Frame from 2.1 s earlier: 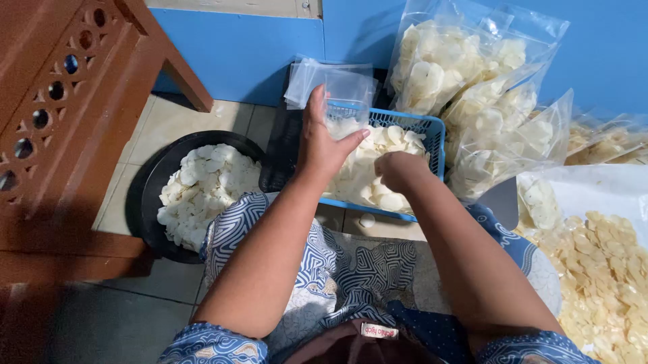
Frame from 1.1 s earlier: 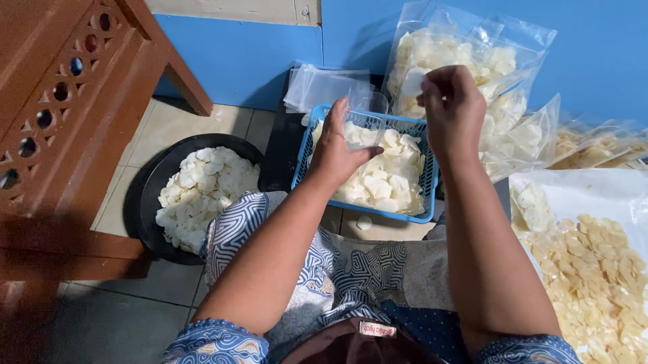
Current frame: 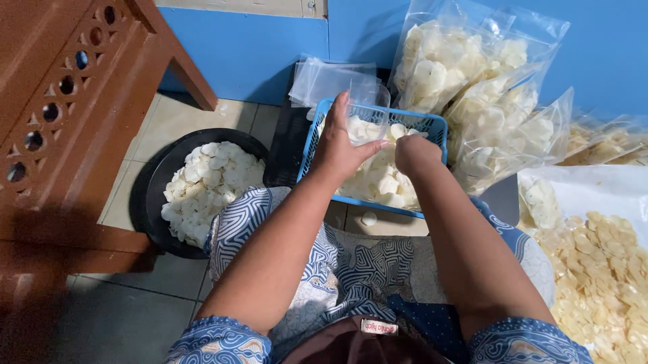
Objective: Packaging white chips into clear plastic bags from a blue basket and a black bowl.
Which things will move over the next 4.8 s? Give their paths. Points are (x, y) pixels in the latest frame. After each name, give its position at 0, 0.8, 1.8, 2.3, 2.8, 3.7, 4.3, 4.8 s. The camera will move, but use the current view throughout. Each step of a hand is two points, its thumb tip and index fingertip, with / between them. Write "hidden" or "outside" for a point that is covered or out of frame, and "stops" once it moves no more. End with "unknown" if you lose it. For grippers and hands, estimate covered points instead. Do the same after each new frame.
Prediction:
right hand: (405, 151)/(405, 154) (418, 128)/(415, 119) (401, 138)/(399, 142) (395, 142)/(398, 136) (395, 142)/(397, 138) (395, 99)/(389, 99) (411, 88)/(404, 89) (390, 157)/(395, 155)

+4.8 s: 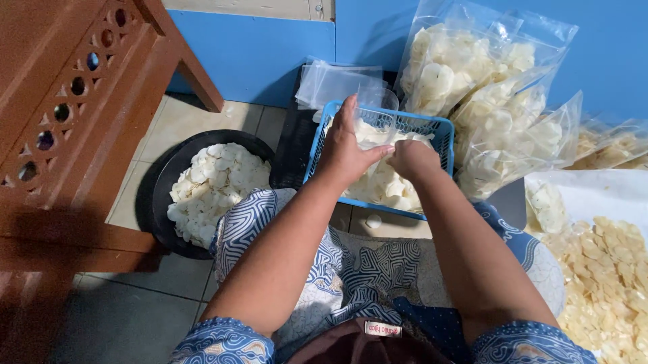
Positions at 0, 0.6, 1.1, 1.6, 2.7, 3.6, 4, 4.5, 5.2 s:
small clear plastic bag: (376, 121) (377, 121) (364, 113) (371, 116) stops
white chip: hidden hidden hidden hidden hidden (403, 132) (410, 77) hidden hidden
left hand: (391, 151)/(355, 96) (393, 152)/(358, 95) (384, 142)/(342, 89) (385, 147)/(347, 91) stops
right hand: (393, 159)/(398, 157) (396, 149)/(398, 152) (397, 150)/(398, 150) (429, 81)/(433, 86) (393, 152)/(395, 155) (418, 129)/(415, 131) (426, 81)/(427, 87) (398, 97)/(394, 100) (380, 179)/(376, 170)

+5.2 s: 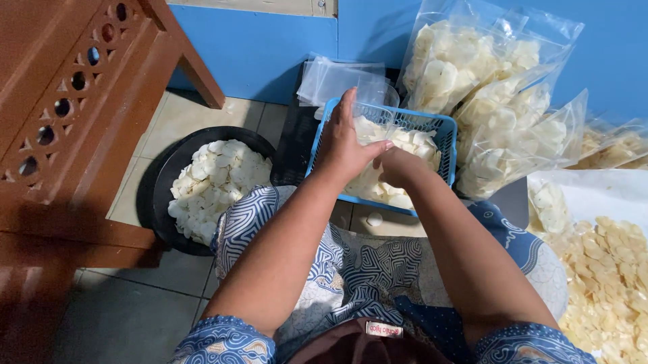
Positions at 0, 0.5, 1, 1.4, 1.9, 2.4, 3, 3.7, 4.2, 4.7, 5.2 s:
small clear plastic bag: (376, 115) (376, 115) (376, 115) (377, 117) (375, 117) (375, 117) (376, 117) (378, 118) (363, 102) (361, 100) (335, 92)
white chip: hidden hidden (415, 102) (386, 100) hidden hidden hidden hidden hidden hidden hidden
white chip: hidden hidden hidden hidden hidden hidden (412, 147) (411, 84) hidden hidden hidden
left hand: (389, 147)/(353, 90) (390, 148)/(354, 90) (389, 148)/(355, 90) (392, 150)/(356, 91) (391, 148)/(357, 91) (389, 148)/(354, 92) (390, 149)/(355, 90) (389, 148)/(355, 91) (387, 124)/(337, 79) (385, 125)/(337, 74) (357, 107)/(306, 73)
right hand: (381, 178)/(378, 169) (383, 177)/(384, 167) (428, 100)/(427, 93) (398, 96)/(403, 89) (422, 101)/(418, 96) (422, 155)/(427, 151) (427, 142)/(427, 143) (424, 86)/(436, 87) (428, 81)/(411, 92) (410, 96)/(376, 115) (371, 177)/(385, 170)

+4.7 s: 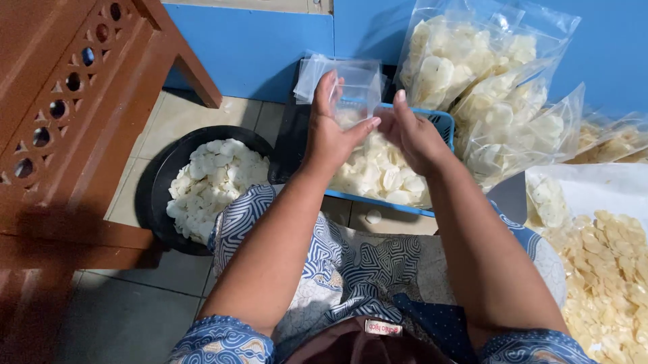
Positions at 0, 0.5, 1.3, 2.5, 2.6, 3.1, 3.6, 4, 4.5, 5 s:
small clear plastic bag: (355, 97) (329, 90) (369, 112) (362, 111) (362, 110) (365, 111) (366, 112) (369, 113) (373, 114) (364, 103)
white chip: hidden hidden hidden hidden hidden hidden (411, 122) (428, 84) (372, 108) hidden
left hand: (379, 121)/(330, 71) (351, 104)/(300, 71) (380, 145)/(349, 86) (381, 138)/(342, 83) (381, 138)/(341, 82) (381, 141)/(343, 84) (383, 143)/(346, 85) (381, 144)/(347, 87) (384, 148)/(355, 87) (387, 132)/(342, 78)
right hand: (403, 92)/(370, 112) (369, 174)/(382, 168) (428, 83)/(437, 82) (390, 182)/(397, 171) (387, 190)/(396, 175) (406, 148)/(412, 148) (426, 123)/(431, 122) (437, 84)/(446, 84) (389, 99)/(390, 96) (394, 80)/(388, 99)

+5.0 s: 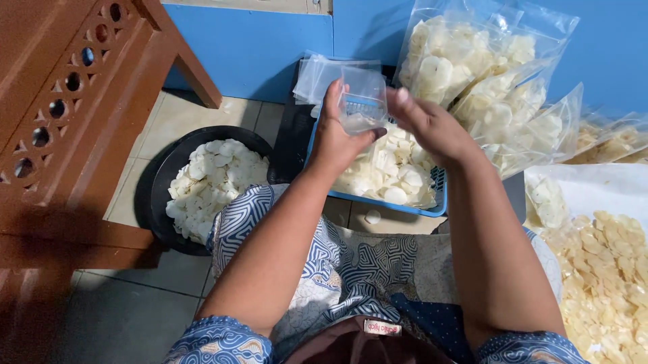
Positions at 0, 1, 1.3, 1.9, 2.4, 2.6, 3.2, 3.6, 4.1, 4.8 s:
small clear plastic bag: (362, 103) (348, 99) (353, 100) (368, 113) (376, 127) (382, 129) (360, 101) (364, 101) (374, 115) (385, 126)
left hand: (386, 132)/(341, 78) (368, 125)/(323, 78) (372, 127)/(327, 80) (384, 143)/(343, 87) (387, 161)/(368, 102) (388, 162)/(374, 101) (379, 125)/(340, 77) (384, 131)/(343, 79) (388, 150)/(355, 86) (397, 164)/(371, 91)
right hand: (392, 81)/(386, 99) (379, 152)/(377, 138) (385, 152)/(375, 136) (425, 103)/(426, 100) (401, 102)/(401, 104) (397, 107)/(395, 107) (403, 161)/(397, 162) (394, 186)/(389, 171) (420, 118)/(422, 114) (408, 92)/(398, 89)

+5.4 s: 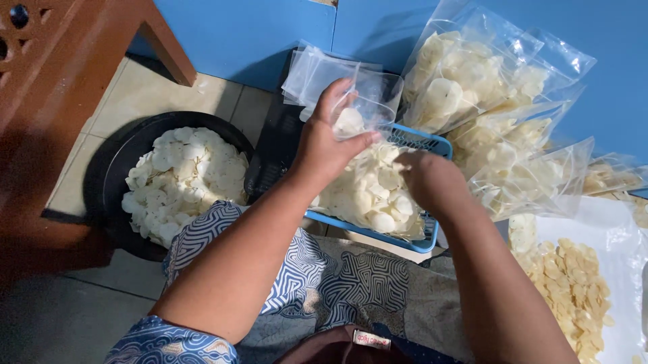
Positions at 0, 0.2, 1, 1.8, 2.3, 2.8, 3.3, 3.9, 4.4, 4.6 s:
small clear plastic bag: (364, 104) (364, 109) (387, 138) (396, 149) (382, 132) (382, 132) (382, 131) (395, 146) (396, 144) (392, 139)
left hand: (380, 139)/(346, 81) (384, 145)/(340, 85) (395, 177)/(371, 99) (401, 187)/(385, 106) (394, 169)/(365, 93) (393, 170)/(362, 93) (394, 168)/(363, 95) (398, 182)/(383, 104) (396, 179)/(379, 102) (394, 176)/(373, 101)
right hand: (403, 173)/(397, 163) (397, 193)/(386, 171) (429, 141)/(432, 135) (411, 134)/(423, 140) (412, 184)/(408, 187) (389, 227)/(379, 205) (399, 183)/(404, 180) (416, 131)/(425, 125) (461, 113)/(450, 115) (423, 163)/(422, 166)

